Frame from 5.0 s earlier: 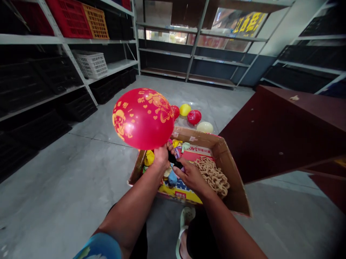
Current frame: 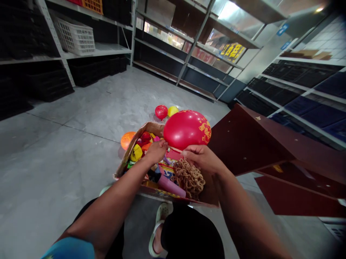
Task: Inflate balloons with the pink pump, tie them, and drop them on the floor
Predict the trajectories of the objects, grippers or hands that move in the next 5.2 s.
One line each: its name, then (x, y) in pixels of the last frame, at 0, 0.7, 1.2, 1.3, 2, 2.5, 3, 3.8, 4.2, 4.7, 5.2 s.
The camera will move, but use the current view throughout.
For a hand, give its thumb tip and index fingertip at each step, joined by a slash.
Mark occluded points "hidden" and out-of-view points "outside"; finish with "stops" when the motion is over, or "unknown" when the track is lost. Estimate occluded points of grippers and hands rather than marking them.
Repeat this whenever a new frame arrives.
red balloon with gold print: (187, 130) (188, 123) (205, 129) (207, 136) (189, 129) (180, 131) (173, 136) (171, 137) (172, 136) (175, 135) (175, 137)
tan rubber band: (176, 150) (174, 151) (176, 154) (175, 154) (169, 156) (169, 155) (174, 152) stops
left hand: (167, 144)/(168, 150) (171, 147)/(167, 148) (176, 150)/(173, 152) (176, 151)/(173, 152) (169, 151)/(166, 153) (165, 148)/(165, 155) (171, 151)/(170, 158) (171, 151)/(171, 156) (171, 152)/(171, 157) (174, 151)/(173, 158) (175, 151)/(174, 157)
right hand: (181, 152)/(183, 158) (185, 148)/(178, 159) (170, 154)/(169, 150) (169, 155)/(170, 152) (171, 154)/(172, 156) (171, 157)/(168, 160) (175, 152)/(173, 152) (176, 151)/(174, 154) (174, 154)/(175, 155) (176, 153)/(177, 156) (178, 153)/(177, 152)

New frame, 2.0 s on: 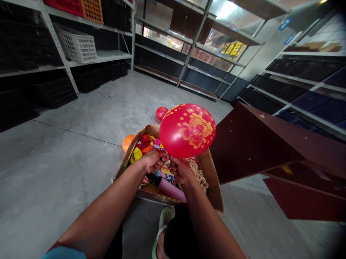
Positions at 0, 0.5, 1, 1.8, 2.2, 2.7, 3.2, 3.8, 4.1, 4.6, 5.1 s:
red balloon with gold print: (188, 131) (180, 133) (174, 138) (172, 140) (173, 138) (176, 137) (176, 140) (173, 135) (182, 134) (185, 127) (172, 128)
tan rubber band: (168, 160) (168, 159) (173, 155) (172, 155) (173, 156) (175, 156) (173, 155) (174, 158) (173, 153) (175, 157) (179, 161)
left hand: (168, 154)/(165, 157) (164, 151)/(164, 158) (170, 154)/(170, 161) (171, 154)/(171, 159) (171, 155)/(171, 161) (174, 154)/(173, 162) (175, 154)/(174, 160) (177, 155)/(172, 161) (175, 148)/(172, 154) (175, 154)/(176, 158) (178, 158)/(177, 162)
right hand: (170, 157)/(172, 159) (170, 161)/(167, 163) (174, 155)/(173, 155) (175, 154)/(174, 157) (174, 157)/(175, 158) (176, 156)/(177, 159) (178, 156)/(176, 155) (178, 158)/(175, 159) (178, 156)/(177, 158) (177, 156)/(177, 155) (180, 154)/(181, 155)

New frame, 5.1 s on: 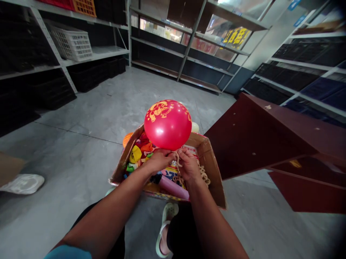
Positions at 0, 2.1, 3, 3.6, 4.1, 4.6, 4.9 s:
red balloon with gold print: (168, 124) (195, 104) (170, 119) stops
pink hand pump: (170, 186) (170, 186) (170, 186) (170, 186) (166, 184) (167, 176) (167, 171)
lavender balloon: hidden (160, 154) (160, 151) (150, 151) (130, 140) (123, 140) (121, 140)
left hand: (176, 155)/(176, 160) (140, 131)/(139, 127) (147, 137)/(147, 135) (158, 143)/(160, 143) (147, 135)/(144, 134) (139, 133)/(137, 130) (139, 134)/(137, 130)
right hand: (178, 151)/(180, 152) (197, 119)/(196, 122) (165, 151)/(165, 152) (162, 153)/(162, 155) (173, 195)/(170, 187) unknown

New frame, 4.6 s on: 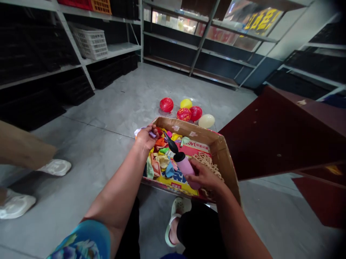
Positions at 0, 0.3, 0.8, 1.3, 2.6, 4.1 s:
pink hand pump: (179, 171) (179, 166) (179, 165) (177, 163) (172, 162) (179, 166)
lavender balloon: (141, 132) (139, 133) (140, 133) (141, 134) (142, 132) (117, 116)
left hand: (153, 128)/(152, 125) (152, 128)/(151, 125) (154, 129)/(154, 126) (157, 128)/(155, 128) (152, 122)/(154, 132) (134, 116)/(134, 126)

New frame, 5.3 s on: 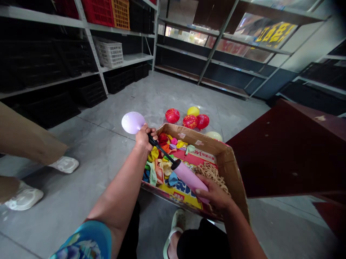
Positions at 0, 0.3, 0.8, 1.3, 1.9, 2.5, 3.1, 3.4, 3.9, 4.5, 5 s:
pink hand pump: (185, 173) (175, 166) (186, 175) (176, 168) (180, 170) (193, 179) (180, 170) (190, 179) (180, 169) (190, 178) (182, 172)
lavender balloon: (133, 123) (142, 125) (132, 122) (139, 124) (136, 121) (130, 121) (144, 123) (131, 120) (145, 125) (135, 125) (146, 123)
left hand: (148, 123)/(147, 132) (155, 127)/(153, 135) (147, 123)/(145, 132) (154, 124)/(153, 133) (154, 124)/(153, 134) (149, 121)/(149, 130) (162, 127)/(160, 137) (150, 121)/(150, 132) (162, 129)/(161, 137) (152, 124)/(152, 133) (161, 127)/(160, 137)
right hand: (196, 191)/(188, 179) (180, 184)/(178, 172) (199, 194)/(190, 182) (184, 187)/(179, 172) (186, 187)/(182, 177) (201, 197)/(193, 184) (181, 186)/(180, 174) (198, 198)/(192, 184) (182, 184)/(179, 174) (198, 196)/(191, 185) (186, 189)/(182, 175)

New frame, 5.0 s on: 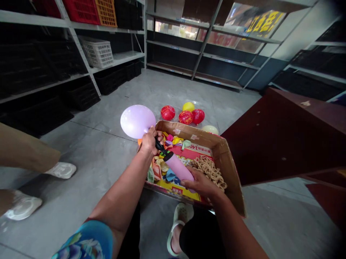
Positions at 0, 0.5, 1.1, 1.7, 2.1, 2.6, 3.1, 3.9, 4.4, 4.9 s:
pink hand pump: (177, 166) (181, 168) (186, 172) (177, 166) (189, 173) (180, 167) (185, 171) (190, 173) (182, 167) (185, 171)
lavender balloon: (138, 122) (132, 121) (121, 117) (139, 118) (125, 121) (136, 119) (129, 114) (122, 114) (140, 109) (136, 114)
left hand: (153, 125)/(153, 134) (151, 124)/(150, 133) (143, 122)/(142, 131) (157, 126)/(156, 135) (148, 122)/(148, 131) (159, 125)/(159, 135) (156, 119)/(156, 132) (150, 117)/(149, 129) (162, 121)/(160, 134) (156, 119)/(155, 132)
right hand: (182, 183)/(178, 170) (187, 184)/(182, 174) (198, 190)/(188, 178) (182, 182)/(177, 171) (198, 190)/(189, 179) (187, 186)/(181, 173) (192, 189)/(183, 173) (200, 191)/(190, 177) (188, 186)/(181, 171) (193, 190)/(183, 173)

